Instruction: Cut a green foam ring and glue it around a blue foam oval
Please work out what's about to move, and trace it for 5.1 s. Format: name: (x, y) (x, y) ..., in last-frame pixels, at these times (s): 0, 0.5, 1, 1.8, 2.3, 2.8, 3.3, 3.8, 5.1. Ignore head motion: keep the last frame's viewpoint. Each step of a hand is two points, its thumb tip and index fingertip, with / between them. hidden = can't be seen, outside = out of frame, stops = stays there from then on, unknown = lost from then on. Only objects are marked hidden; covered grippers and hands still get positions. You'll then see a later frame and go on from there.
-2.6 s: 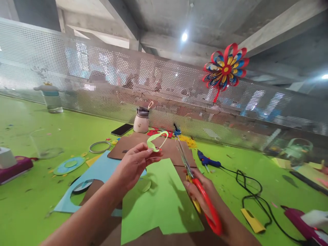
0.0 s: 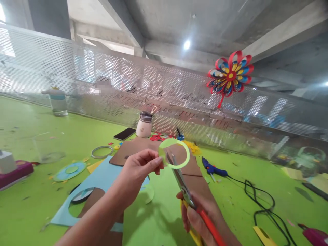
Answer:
light green foam ring: (174, 154) (180, 162) (180, 163) (181, 165) (180, 165) (179, 163) (181, 164) stops
left hand: (163, 160)/(161, 165) (169, 165)/(166, 172) (170, 166)/(167, 172) (170, 166)/(170, 172) (169, 166)/(168, 172) (169, 165)/(169, 172) (169, 165)/(169, 171) (169, 167)/(168, 172) (169, 168)/(168, 175)
right hand: (187, 209)/(176, 199) (184, 216)/(177, 200) (181, 215)/(176, 201) (180, 212)/(175, 198) (180, 211)/(175, 200) (179, 212)/(175, 199) (179, 213)/(174, 200) (178, 214)/(174, 201) (182, 210)/(173, 204)

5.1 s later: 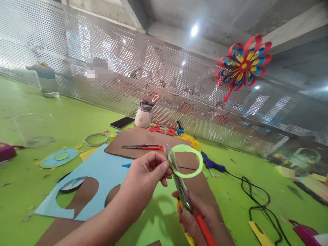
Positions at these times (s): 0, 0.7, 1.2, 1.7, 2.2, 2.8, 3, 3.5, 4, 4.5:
light green foam ring: (186, 161) (184, 158) (182, 157) (181, 156) (180, 154) (180, 154) (180, 155) (180, 153) (178, 153) (181, 155)

